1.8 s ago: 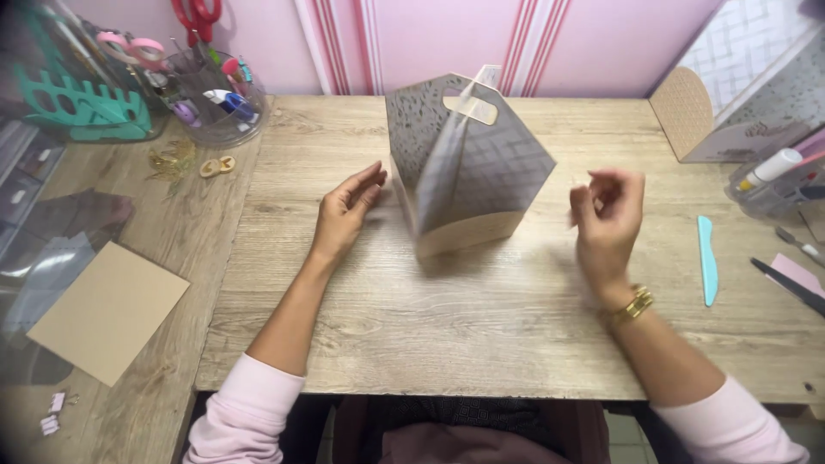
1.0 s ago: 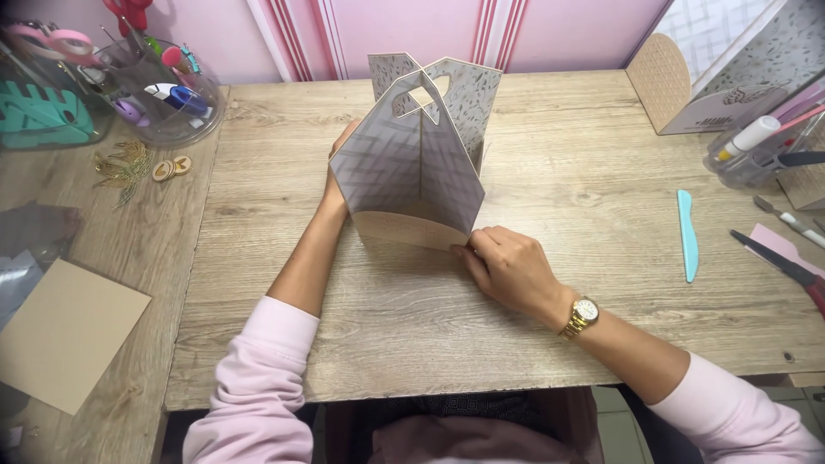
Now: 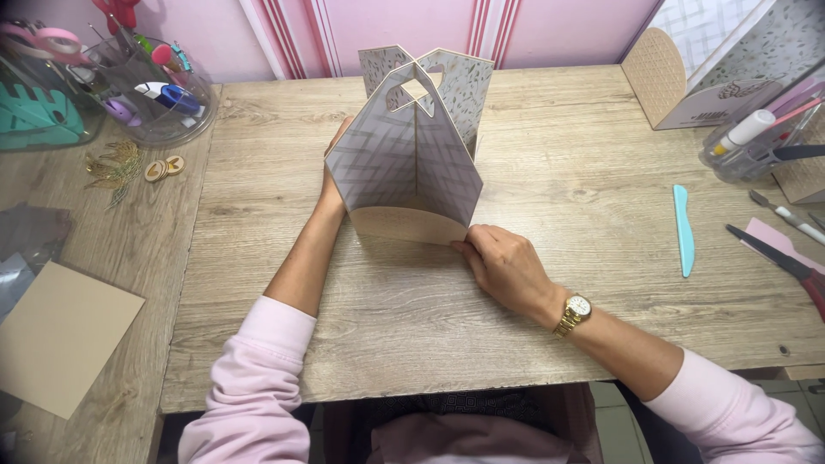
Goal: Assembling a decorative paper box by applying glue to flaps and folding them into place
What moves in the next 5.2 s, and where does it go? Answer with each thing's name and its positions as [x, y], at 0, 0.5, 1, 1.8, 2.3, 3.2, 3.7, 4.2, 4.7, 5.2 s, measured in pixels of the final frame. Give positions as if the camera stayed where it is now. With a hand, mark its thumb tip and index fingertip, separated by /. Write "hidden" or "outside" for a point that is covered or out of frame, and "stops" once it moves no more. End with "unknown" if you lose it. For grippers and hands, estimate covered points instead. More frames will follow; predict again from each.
decorative paper gift box with crossed handle dividers: [411, 155] [449, 121] [441, 169] [435, 166] [438, 168] [438, 168] [433, 176] [437, 180] stops
left hand: [364, 134]/[368, 133] [358, 138]/[356, 139] [353, 182]/[364, 213] [351, 204]/[370, 222] [358, 206]/[378, 219] [347, 205]/[369, 217] [343, 186]/[361, 205] [346, 189]/[365, 205] stops
right hand: [459, 245]/[469, 252] [535, 191]/[530, 214] [538, 191]/[534, 212] [537, 180]/[536, 209] [539, 169]/[543, 211] [537, 181]/[544, 222] [527, 175]/[521, 208] [528, 173]/[514, 188] [524, 178]/[514, 194] [526, 182]/[516, 194]

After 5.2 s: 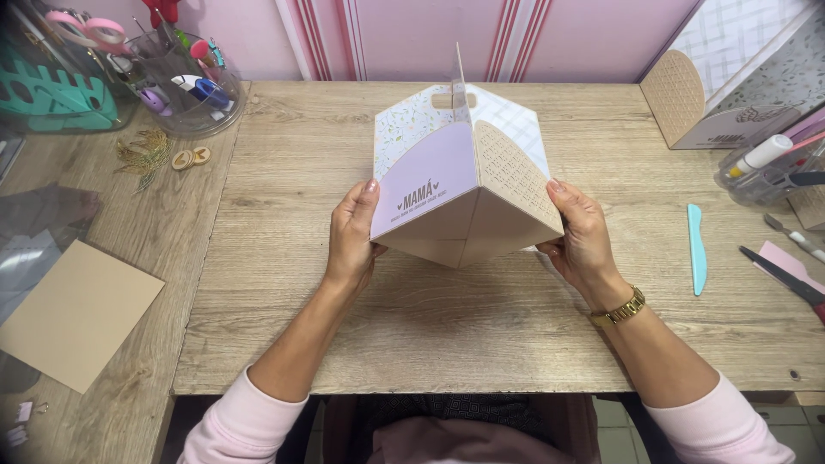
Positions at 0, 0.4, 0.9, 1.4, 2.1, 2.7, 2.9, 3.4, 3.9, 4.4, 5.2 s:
right hand: [551, 182]/[540, 194] [552, 180]/[540, 194] [553, 179]/[542, 193] [553, 178]/[542, 192] [552, 178]/[540, 194] [558, 189]/[551, 207] [548, 188]/[536, 209] [559, 182]/[557, 221] [563, 179]/[562, 217] stops

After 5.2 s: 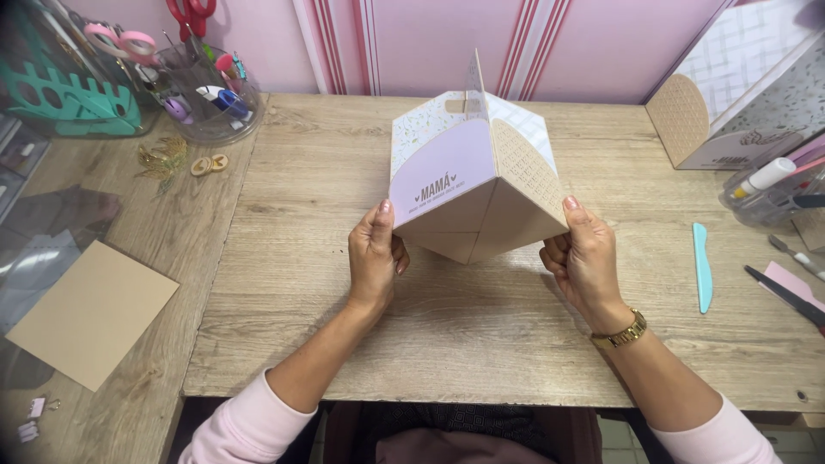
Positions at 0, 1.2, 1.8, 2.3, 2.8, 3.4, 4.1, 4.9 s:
decorative paper gift box with crossed handle dividers: [476, 175] [475, 174] [475, 174] [475, 174] [475, 174] [474, 176] [475, 176] [455, 173]
left hand: [386, 206]/[405, 221] [385, 204]/[404, 218] [386, 205]/[405, 216] [386, 203]/[405, 218] [385, 203]/[404, 219] [384, 203]/[402, 217] [384, 201]/[401, 219] [353, 174]/[361, 182]
right hand: [570, 196]/[564, 229] [570, 195]/[564, 228] [570, 195]/[564, 228] [569, 194]/[566, 229] [570, 194]/[568, 230] [569, 196]/[569, 234] [569, 196]/[570, 236] [533, 226]/[527, 254]

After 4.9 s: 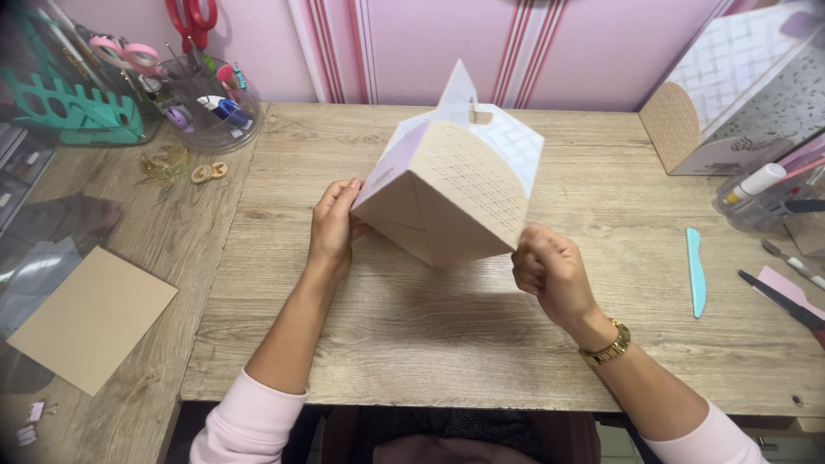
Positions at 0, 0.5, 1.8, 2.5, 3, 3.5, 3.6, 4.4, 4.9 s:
decorative paper gift box with crossed handle dividers: [454, 180] [439, 177] [460, 159] [464, 173] [461, 178] [464, 180] [464, 179] [484, 170] [494, 168]
left hand: [355, 181]/[362, 189] [360, 197]/[370, 193] [357, 189]/[364, 176] [380, 189]/[383, 197] [382, 194]/[392, 209] [382, 195]/[392, 215] [378, 192]/[393, 212] [436, 192]/[449, 233] [431, 201]/[442, 238]
right hand: [530, 233]/[525, 261] [474, 282]/[476, 247] [523, 223]/[516, 245] [553, 196]/[540, 210] [551, 194]/[544, 210] [553, 197]/[547, 213] [553, 197]/[547, 214] [542, 204]/[544, 224] [544, 208]/[547, 225]

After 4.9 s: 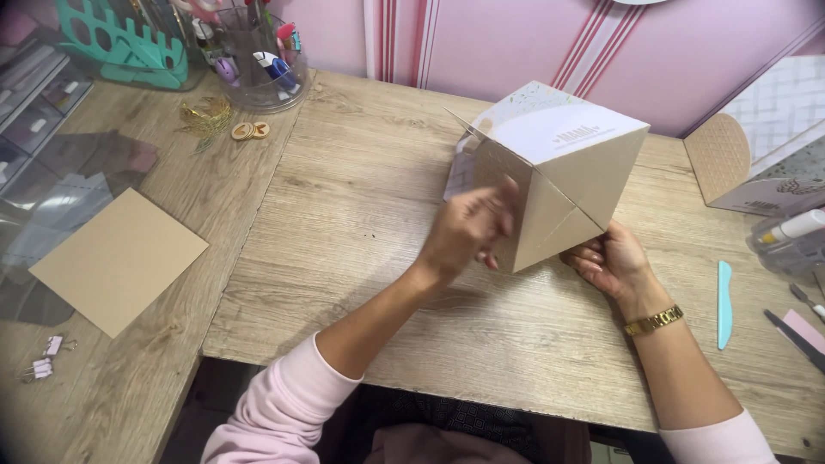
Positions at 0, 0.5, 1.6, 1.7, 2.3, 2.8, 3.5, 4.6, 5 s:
decorative paper gift box with crossed handle dividers: [544, 170] [537, 171] [526, 178] [527, 180] [528, 177] [531, 176] [534, 182] stops
left hand: [501, 190]/[503, 230] [463, 146]/[446, 124] [439, 169]/[451, 186] [440, 167]/[455, 186] [444, 174]/[458, 191] [443, 180]/[457, 194] [449, 183]/[456, 198] [447, 179]/[455, 197] [444, 180]/[449, 199]
right hand: [589, 217]/[590, 234] [571, 223]/[568, 230] [617, 205]/[595, 220] [619, 204]/[597, 222] [621, 206]/[601, 225] [625, 210]/[605, 230] [624, 201]/[606, 225] [622, 205]/[614, 226] [622, 205]/[613, 224]

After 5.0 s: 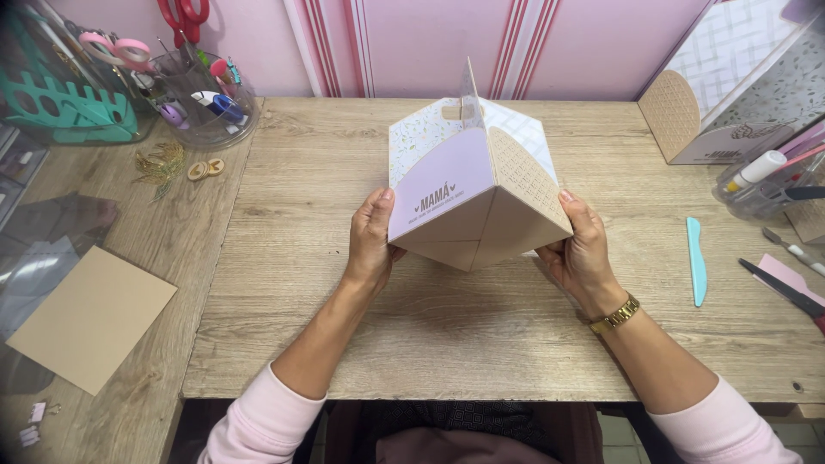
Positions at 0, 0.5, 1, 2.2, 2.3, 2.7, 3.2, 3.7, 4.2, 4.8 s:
right hand: [561, 189]/[555, 208] [560, 190]/[554, 208] [561, 189]/[556, 208] [561, 189]/[556, 210] [561, 189]/[557, 210] [561, 189]/[558, 211] [561, 189]/[559, 211] [570, 190]/[561, 215] [562, 186]/[563, 226] [571, 182]/[563, 216]

